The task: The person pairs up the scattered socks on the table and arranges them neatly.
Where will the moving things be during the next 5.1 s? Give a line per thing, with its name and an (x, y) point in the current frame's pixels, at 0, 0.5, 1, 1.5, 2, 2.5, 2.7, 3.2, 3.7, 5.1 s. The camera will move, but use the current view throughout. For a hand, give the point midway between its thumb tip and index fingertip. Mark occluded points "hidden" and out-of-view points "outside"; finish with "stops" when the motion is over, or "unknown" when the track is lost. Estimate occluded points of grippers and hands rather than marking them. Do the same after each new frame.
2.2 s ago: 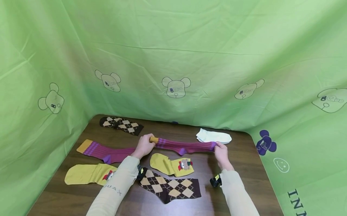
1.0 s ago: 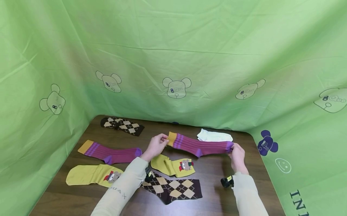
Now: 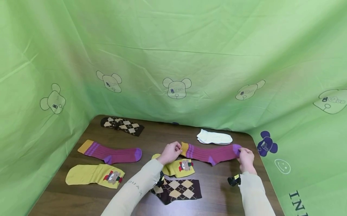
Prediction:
left hand: (185, 151) (188, 146) (189, 150) (189, 150) (189, 146) (189, 143) (188, 143) (186, 141) (184, 142) (178, 141)
right hand: (244, 149) (247, 148) (244, 149) (247, 148) (249, 145) (248, 144) (247, 143) (241, 141) (234, 139) (209, 139)

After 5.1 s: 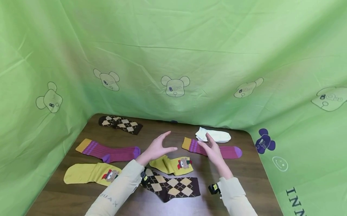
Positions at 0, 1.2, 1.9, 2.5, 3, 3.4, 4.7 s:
purple ribbed sock with orange cuff: (107, 152) (107, 152) (107, 152) (107, 152) (107, 152) (107, 152) (114, 154)
left hand: (177, 140) (161, 141) (142, 136) (119, 124) (104, 122) (97, 132) (93, 147)
right hand: (207, 137) (192, 142) (178, 141) (164, 140) (153, 138) (144, 144) (144, 154)

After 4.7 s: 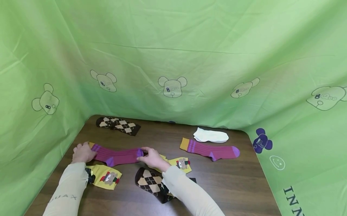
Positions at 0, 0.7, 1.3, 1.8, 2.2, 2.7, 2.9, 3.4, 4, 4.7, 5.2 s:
purple ribbed sock with orange cuff: (111, 155) (110, 156) (111, 157) (113, 154) (117, 150) (120, 147) (121, 146) (129, 142) (140, 139) (150, 136) (159, 137)
left hand: (91, 148) (92, 151) (92, 150) (92, 143) (95, 140) (95, 139) (97, 138) (104, 137) (113, 134) (122, 131) (131, 128)
right hand: (142, 155) (141, 157) (142, 157) (144, 156) (148, 151) (152, 152) (154, 150) (163, 143) (173, 139) (184, 138) (193, 134)

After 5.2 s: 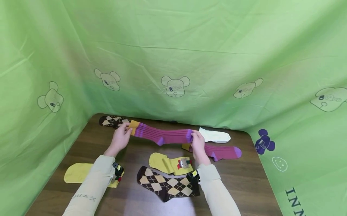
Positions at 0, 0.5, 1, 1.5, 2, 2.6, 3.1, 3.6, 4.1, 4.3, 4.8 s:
purple ribbed sock with orange cuff: (161, 136) (172, 137) (179, 138) (189, 142) (197, 146) (207, 147) (215, 148) (215, 149) stops
left hand: (134, 127) (144, 131) (152, 134) (161, 138) (170, 140) (182, 140) (190, 144) (192, 148) (193, 148) (192, 148) (190, 149)
right hand: (195, 133) (206, 133) (213, 134) (224, 137) (230, 137) (243, 141) (250, 140) (249, 140) (249, 143) (248, 145) (243, 150)

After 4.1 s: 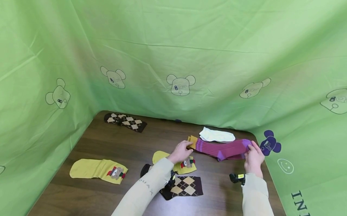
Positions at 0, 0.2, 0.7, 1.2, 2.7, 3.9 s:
left hand: (197, 147) (196, 148) (194, 149) (194, 149) (185, 141) (172, 144)
right hand: (254, 144) (253, 146) (248, 150) (250, 149) (247, 141) (231, 137)

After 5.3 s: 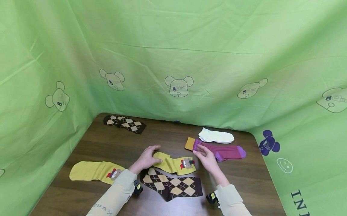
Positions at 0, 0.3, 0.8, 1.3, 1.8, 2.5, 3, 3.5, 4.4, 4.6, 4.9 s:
yellow sock with bear picture: (175, 165) (175, 165) (175, 165) (175, 165) (175, 164) (175, 163) (176, 159) (180, 158) (190, 161) (191, 161) (194, 161)
left hand: (164, 155) (164, 156) (164, 157) (164, 158) (163, 161) (162, 158) (160, 157) (162, 160) (167, 163) stops
right hand: (200, 149) (195, 153) (191, 159) (191, 161) (191, 164) (192, 165) (199, 161) (205, 159) (218, 161) (220, 161) (223, 160)

